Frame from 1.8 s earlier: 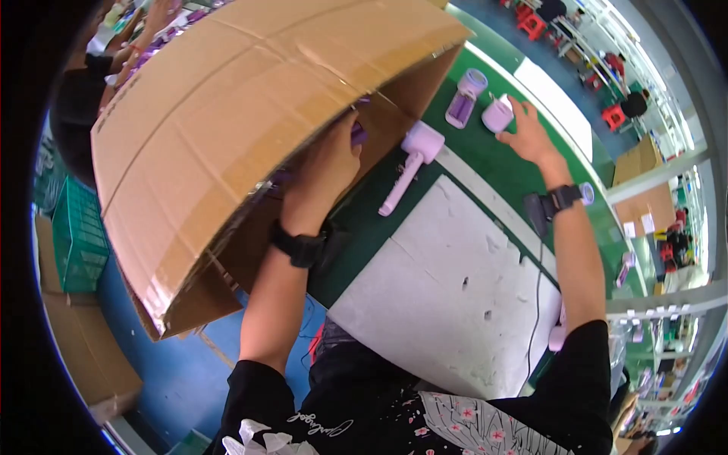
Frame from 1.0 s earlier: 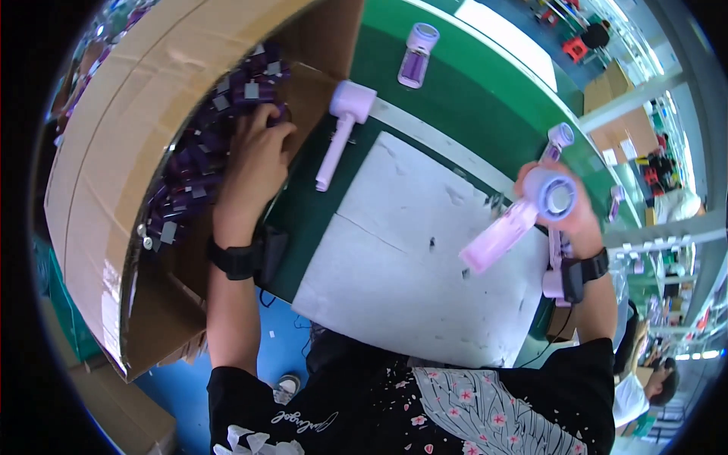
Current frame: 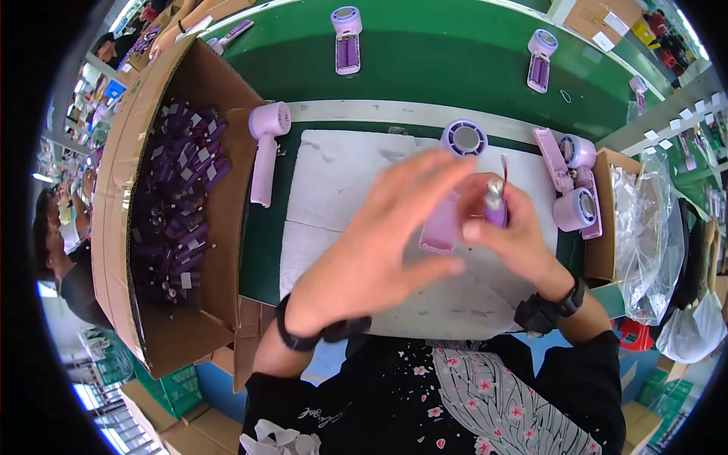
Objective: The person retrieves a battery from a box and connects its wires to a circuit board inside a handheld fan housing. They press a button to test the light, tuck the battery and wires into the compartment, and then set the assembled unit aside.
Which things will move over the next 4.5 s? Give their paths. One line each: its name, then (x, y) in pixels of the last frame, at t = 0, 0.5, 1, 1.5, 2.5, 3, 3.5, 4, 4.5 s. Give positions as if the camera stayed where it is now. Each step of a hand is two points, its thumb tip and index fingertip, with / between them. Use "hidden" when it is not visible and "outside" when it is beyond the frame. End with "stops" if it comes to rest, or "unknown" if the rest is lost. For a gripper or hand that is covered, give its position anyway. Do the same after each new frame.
lilac handheld fan with open handle: (454, 182) (454, 182) (477, 182) (478, 184) (471, 189) stops
purple battery pack with wires: (495, 205) (498, 198) (494, 224) (494, 220) (527, 215) (515, 218) (503, 227) stops
small green circuit board: (438, 187) (440, 197) (450, 209) (463, 210) (453, 196) (450, 197) (448, 204) (455, 198) (456, 198)
left hand: (449, 264)/(461, 164) (455, 221)/(459, 179) (461, 228)/(461, 208) (447, 211)/(467, 196) (449, 212)/(466, 201) (467, 216)/(465, 209) (458, 217)/(460, 210) (453, 219)/(470, 197) (452, 219)/(461, 194)
right hand: (462, 221)/(462, 196) (481, 206)/(493, 187) (474, 222)/(488, 214) (480, 219)/(486, 207) (500, 208)/(503, 198) (490, 211)/(494, 198) (481, 220)/(479, 212) (481, 221)/(479, 213) unknown

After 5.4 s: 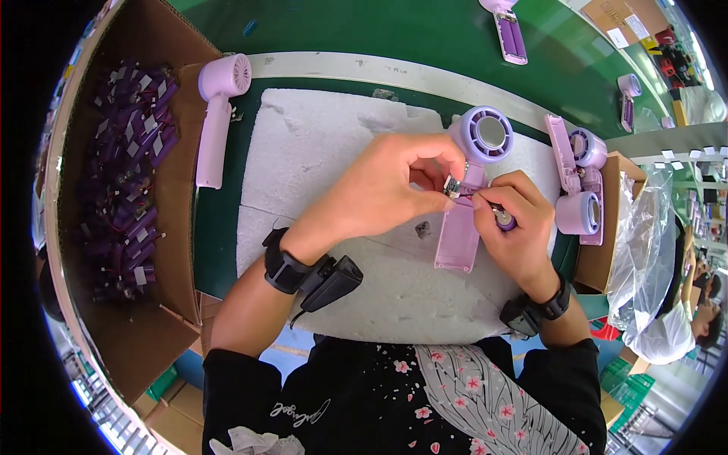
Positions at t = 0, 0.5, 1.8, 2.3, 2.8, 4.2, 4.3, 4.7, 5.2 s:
purple battery pack with wires: (504, 218) (481, 232) (473, 244) (473, 244) (473, 244) (476, 253) (478, 247) (470, 237) (472, 240)
small green circuit board: (454, 184) (461, 180) (479, 187) (477, 188) (469, 189) (467, 195) (467, 192) (459, 183) (459, 182)
left hand: (450, 210)/(457, 182) (441, 196)/(469, 171) (449, 193)/(473, 177) (443, 194)/(466, 181) (445, 205)/(476, 176) (441, 197)/(477, 187) (444, 197)/(479, 185) (440, 193)/(469, 181) (444, 192)/(471, 181)
right hand: (476, 202)/(479, 194) (451, 233)/(463, 202) (468, 201)/(484, 173) (466, 197)/(476, 173) (480, 200)/(485, 184) (487, 238)/(498, 218) (490, 256)/(500, 235) (482, 265)/(486, 255) (489, 259)/(493, 251)

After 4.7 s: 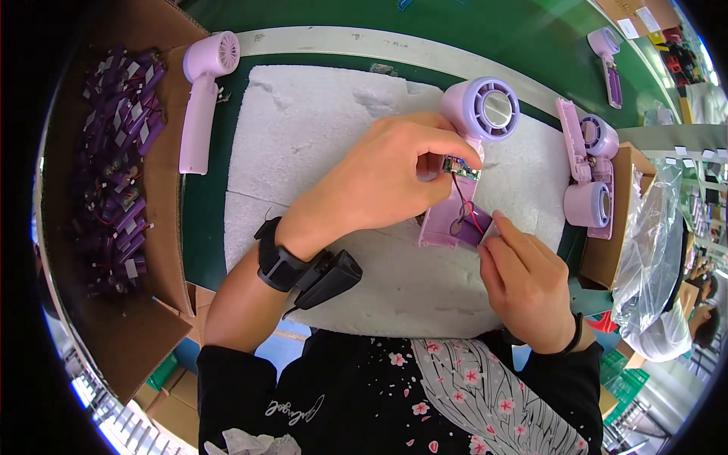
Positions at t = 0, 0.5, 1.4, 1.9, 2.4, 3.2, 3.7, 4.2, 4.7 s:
purple battery pack with wires: (473, 227) (475, 231) (495, 204) (504, 221) (503, 231) (456, 222) (454, 214) stops
left hand: (441, 179)/(473, 167) (446, 178)/(475, 167) (436, 174)/(471, 158) (436, 171)/(472, 150) (441, 178)/(470, 155) (440, 174)/(474, 156) (438, 168)/(475, 154) (454, 201)/(470, 158) (451, 208)/(478, 157)
right hand: (485, 256)/(490, 247) (492, 250)/(497, 242) (641, 213)/(648, 205) (492, 238)/(484, 191) (504, 297)/(484, 180) (457, 260)/(461, 192) (457, 248)/(465, 210) (454, 245)/(480, 223) (450, 243)/(483, 208)

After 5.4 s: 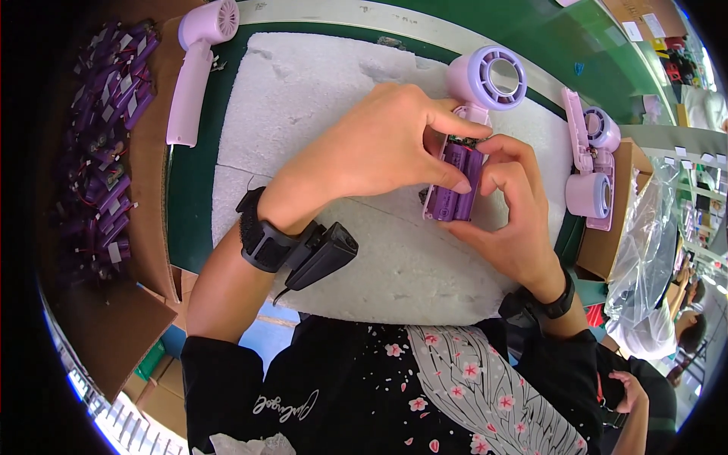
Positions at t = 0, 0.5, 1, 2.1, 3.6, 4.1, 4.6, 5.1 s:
lilac handheld fan with open handle: (471, 125) (464, 124) (458, 132) outside stops
purple battery pack with wires: (455, 182) (448, 171) (443, 185) outside stops
lilac handheld fan with open handle: (584, 163) (584, 163) (584, 163) (530, 144) (457, 126) (481, 137) (486, 139) (488, 136)
purple battery pack with wires: hidden hidden hidden hidden (528, 168) (499, 195) (497, 200) (508, 193)
small green circuit board: (463, 140) (455, 135) (455, 146) outside outside hidden hidden hidden
small green circuit board: hidden hidden hidden hidden (421, 137) (445, 159) (456, 162) (456, 155)
left hand: (450, 184)/(478, 135) (454, 181)/(478, 136) (445, 184)/(475, 134) (432, 59)/(434, 31) (431, 164)/(437, 120) (449, 176)/(459, 150) (434, 174)/(460, 156) (445, 174)/(470, 162)
right hand: (453, 220)/(486, 186) (446, 193)/(474, 148) (455, 195)/(465, 169) (531, 171)/(524, 149) (483, 155)/(509, 159) (473, 170)/(496, 177) (472, 177)/(492, 180) (476, 171)/(483, 157)

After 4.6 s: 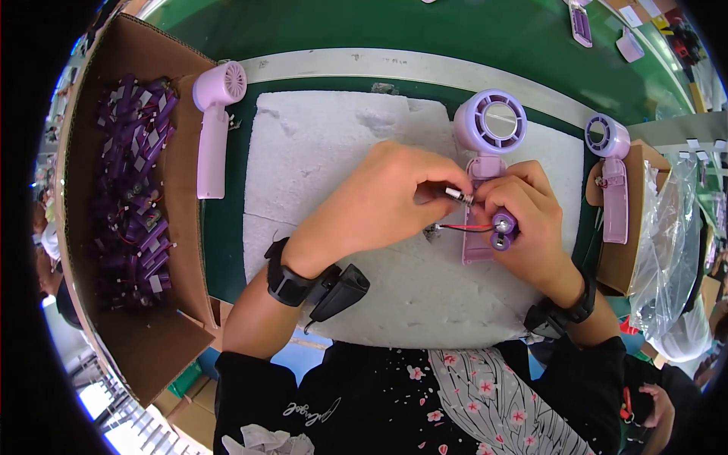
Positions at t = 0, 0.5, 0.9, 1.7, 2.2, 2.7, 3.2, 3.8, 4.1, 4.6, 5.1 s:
purple battery pack with wires: (503, 230) (512, 223) (546, 200) (528, 223) (514, 216) (511, 217) (508, 221) (516, 217) (512, 215) (518, 206) (520, 207)
small green circuit board: (458, 196) (455, 190) (464, 179) (448, 181) (437, 183) (456, 177) (461, 183) (473, 181) (475, 184) (488, 181) (492, 182)
left hand: (438, 209)/(461, 190) (447, 209)/(468, 196) (437, 205)/(459, 200) (462, 205)/(459, 194) (455, 207)/(450, 193) (446, 204)/(463, 167) (446, 206)/(474, 174) (449, 201)/(483, 172) (447, 198)/(483, 170) (452, 198)/(474, 173) (457, 196)/(476, 172)
right hand: (478, 209)/(494, 211) (480, 202)/(481, 190) (501, 185)/(524, 163) (486, 208)/(492, 194) (475, 205)/(475, 189) (474, 209)/(470, 194) (472, 213)/(471, 200) (485, 202)/(494, 172) (479, 200)/(494, 163) (480, 195)/(494, 162) (481, 192)/(490, 164)

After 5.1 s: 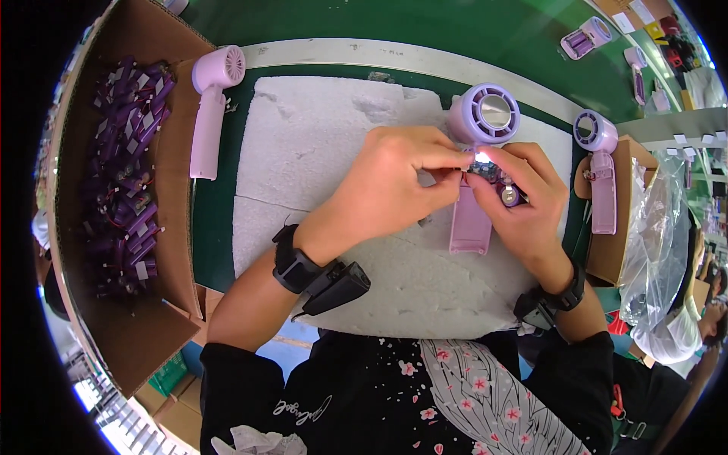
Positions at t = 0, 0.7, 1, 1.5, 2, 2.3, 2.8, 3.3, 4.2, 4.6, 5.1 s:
lilac handheld fan with open handle: (479, 160) (477, 162) (477, 162) (478, 162) (481, 162) (479, 166) (464, 146) (463, 147) (454, 146) (459, 146) (462, 147)
purple battery pack with wires: (511, 191) (517, 197) (518, 198) (518, 199) (523, 185) (522, 208) (505, 182) (500, 179) (500, 181) (505, 175) (515, 198)
small green circuit board: (483, 167) (481, 174) (479, 175) (479, 174) (480, 179) (477, 180) (463, 159) (462, 158) (449, 157) (456, 156) (463, 164)
left hand: (449, 180)/(469, 156) (457, 191)/(485, 154) (456, 190)/(483, 155) (458, 189)/(481, 156) (458, 172)/(491, 160) (460, 178)/(494, 169) (445, 175)/(475, 153) (442, 171)/(473, 153) (431, 169)/(461, 150) (440, 171)/(469, 151) (445, 175)/(472, 149)
right hand: (472, 177)/(482, 149) (488, 179)/(497, 162) (487, 183)/(496, 165) (488, 182)/(495, 163) (489, 178)/(505, 161) (495, 214)/(499, 177) (522, 194)/(525, 175) (518, 198)/(519, 191) (535, 191)/(540, 181) (586, 188)/(594, 151) (503, 236)/(492, 165)

